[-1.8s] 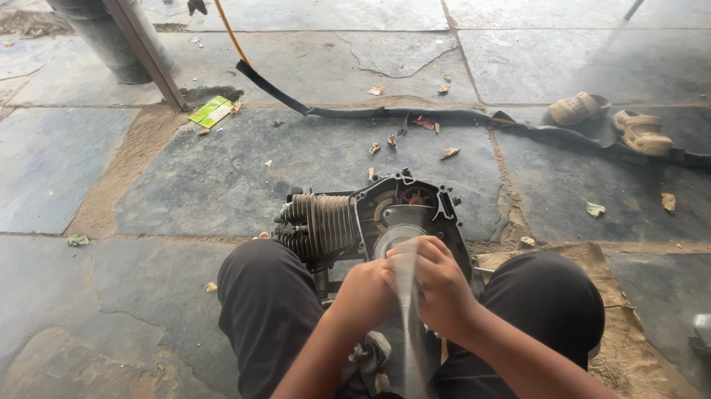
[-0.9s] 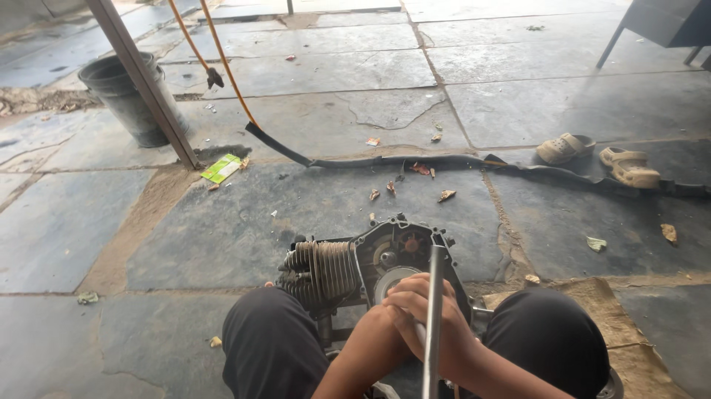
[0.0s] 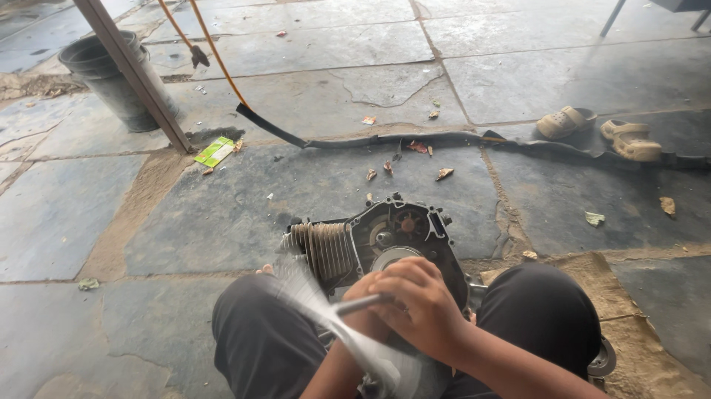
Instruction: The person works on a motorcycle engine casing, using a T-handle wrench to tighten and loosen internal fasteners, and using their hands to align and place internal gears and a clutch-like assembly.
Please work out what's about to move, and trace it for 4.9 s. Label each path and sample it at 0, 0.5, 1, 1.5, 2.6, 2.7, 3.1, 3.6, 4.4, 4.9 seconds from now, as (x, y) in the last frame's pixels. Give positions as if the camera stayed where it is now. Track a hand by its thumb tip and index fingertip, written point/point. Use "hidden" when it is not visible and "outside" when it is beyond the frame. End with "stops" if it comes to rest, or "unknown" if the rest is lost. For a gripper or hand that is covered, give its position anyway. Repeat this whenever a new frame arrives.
steel T-handle wrench: (367, 301) (361, 328) (408, 279) (381, 292) (426, 283) (424, 278) (284, 341) (362, 328) (333, 323) (412, 302)
left hand: (403, 294)/(399, 288) (407, 305)/(399, 281) (254, 398)/outside (292, 358)/(281, 350) (297, 356)/(285, 325) (296, 351)/(287, 316) (319, 331)/(328, 308) (382, 327)/(371, 319) (409, 306)/(410, 295) (419, 305)/(412, 293)
right hand: (370, 305)/(376, 288) (381, 330)/(379, 309) (404, 288)/(400, 272) (406, 305)/(408, 292) (428, 310)/(430, 300) (426, 309)/(426, 295) (336, 338)/(331, 311) (487, 368)/(506, 355) (487, 369)/(484, 314) (369, 319)/(382, 297)

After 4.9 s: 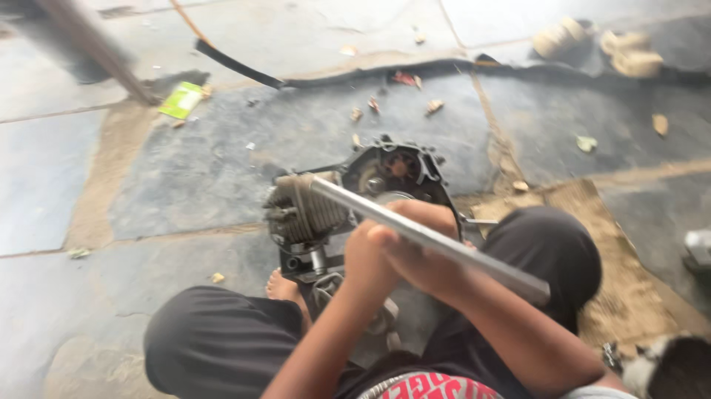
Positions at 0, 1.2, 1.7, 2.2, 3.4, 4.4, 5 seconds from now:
steel T-handle wrench: (405, 229) (361, 250) (385, 194) (372, 215) (365, 294) (363, 293) (361, 261)
left hand: (413, 232)/(406, 221) (385, 219)/(384, 191) (412, 222)/(419, 203) (407, 208)/(423, 191) (398, 248)/(407, 253) (380, 253)/(394, 260) (392, 233)/(404, 240)
right hand: (364, 246)/(376, 226) (303, 298)/(267, 245) (314, 205)/(302, 197) (312, 222)/(296, 208) (268, 368)/(238, 351) (258, 383)/(249, 324) (242, 301)/(236, 264)

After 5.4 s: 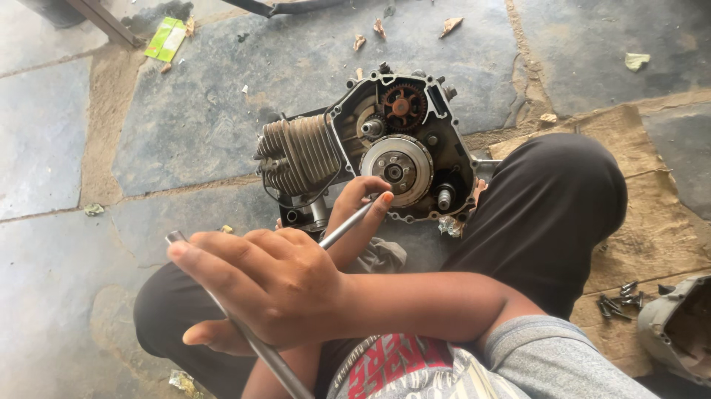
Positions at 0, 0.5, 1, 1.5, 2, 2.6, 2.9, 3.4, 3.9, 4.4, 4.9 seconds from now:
steel T-handle wrench: (333, 237) (323, 293) (330, 195) (340, 210) (324, 208) (316, 181) (297, 238) (300, 216) (285, 228) (282, 231) (311, 231)
left hand: (389, 196)/(387, 188) (358, 211)/(353, 189) (262, 334)/(224, 278) (325, 374)/(333, 280) (293, 205)/(281, 186) (279, 289)/(319, 239) (277, 240)/(269, 221) (288, 284)/(271, 219) (267, 208)/(257, 244) (249, 243)/(224, 200) (264, 267)/(265, 235)
right hand: (194, 334)/(185, 246) (291, 345)/(326, 332) (313, 236)/(334, 218) (321, 267)/(325, 254) (277, 245)/(292, 231) (310, 229)/(311, 213) (302, 257)/(304, 237) (301, 233)/(311, 220) (300, 240)/(309, 225) (307, 228)/(315, 218) (344, 207)/(352, 210)

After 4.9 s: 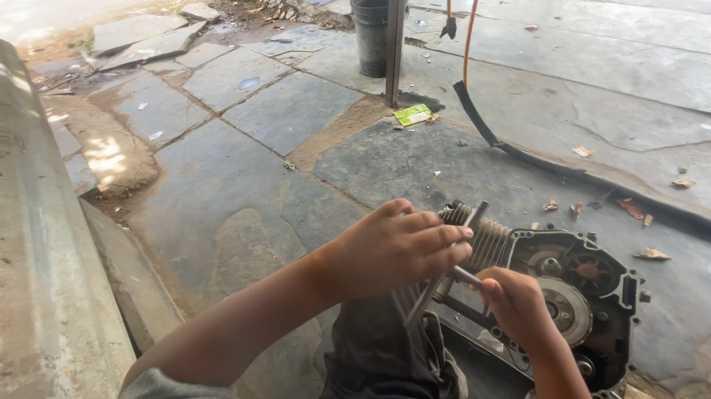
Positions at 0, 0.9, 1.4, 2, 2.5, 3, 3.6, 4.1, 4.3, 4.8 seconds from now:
steel T-handle wrench: (464, 276) (478, 244) (468, 253) (466, 293) (470, 306) (482, 276) (517, 244) (524, 288) (523, 262) (521, 271)
left hand: (447, 269)/(475, 251) (492, 280)/(500, 278) (496, 285)/(500, 275) (518, 295)/(522, 286) (495, 302)/(505, 297) (533, 292)/(526, 281) (520, 275)/(528, 264) (542, 290)/(531, 280) (546, 300)/(556, 264) (509, 300)/(522, 295)
right hand: (486, 282)/(479, 290) (493, 266)/(494, 253) (498, 276)/(501, 262) (482, 292)/(501, 280) (484, 302)/(481, 277) (492, 289)/(510, 266) (520, 255)/(535, 241) (517, 280)/(523, 265) (521, 276)/(529, 259) (531, 269)/(534, 257)

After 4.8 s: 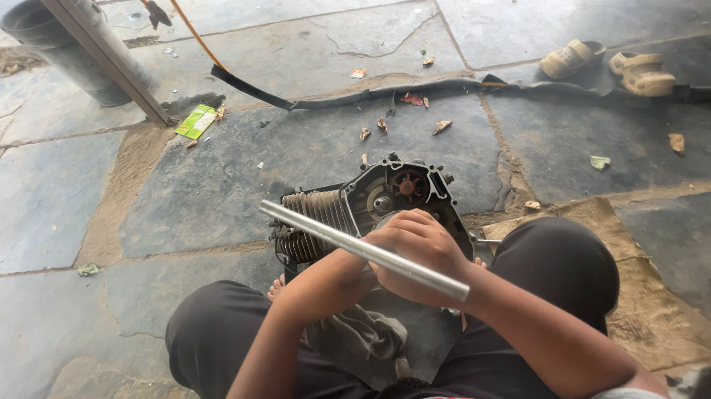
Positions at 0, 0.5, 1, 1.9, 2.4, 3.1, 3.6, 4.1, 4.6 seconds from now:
steel T-handle wrench: (369, 252) (354, 249) (364, 245) (317, 305) (346, 305) (354, 253) (336, 292) (342, 261) (328, 260)
left hand: (377, 279)/(385, 265) (382, 247)/(369, 247) (362, 274)/(368, 248) (378, 260)/(375, 251) (384, 264)/(380, 250) (375, 270)/(372, 255) (382, 250)/(365, 218) (374, 276)/(378, 268) (377, 251)/(362, 251)
right hand: (373, 249)/(365, 241) (355, 269)/(349, 251) (362, 261)/(360, 231) (344, 296)/(331, 285) (336, 302)/(347, 277) (352, 264)/(368, 249) (340, 285)/(358, 272) (355, 271)/(338, 250) (343, 273)/(350, 252)

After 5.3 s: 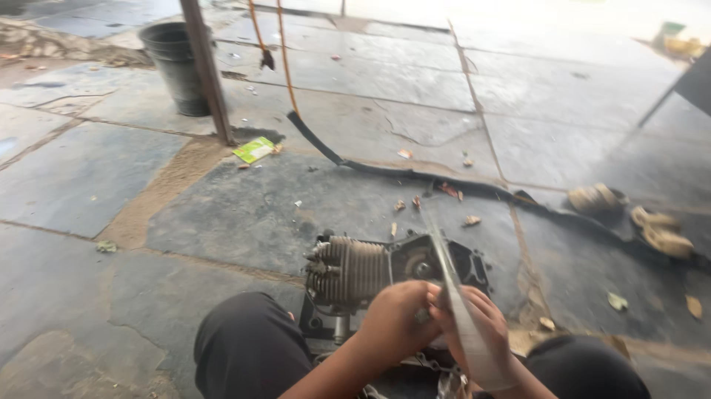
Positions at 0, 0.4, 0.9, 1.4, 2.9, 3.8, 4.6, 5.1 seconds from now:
steel T-handle wrench: (447, 297) (451, 302) (415, 324) (480, 311) (596, 319) (553, 260) (438, 251) (443, 271)
left hand: (432, 302)/(438, 289) (436, 322)/(445, 303) (443, 333)/(436, 308) (407, 313)/(417, 271) (415, 294)/(413, 283) (421, 300)/(425, 291) (424, 280)/(428, 268) (425, 293)/(437, 287)
right hand: (440, 310)/(434, 293) (428, 326)/(438, 297) (408, 349)/(427, 318) (436, 308)/(441, 299) (619, 276)/(610, 272) (583, 214)/(577, 224) (446, 192)/(446, 221) (455, 219)/(453, 249)

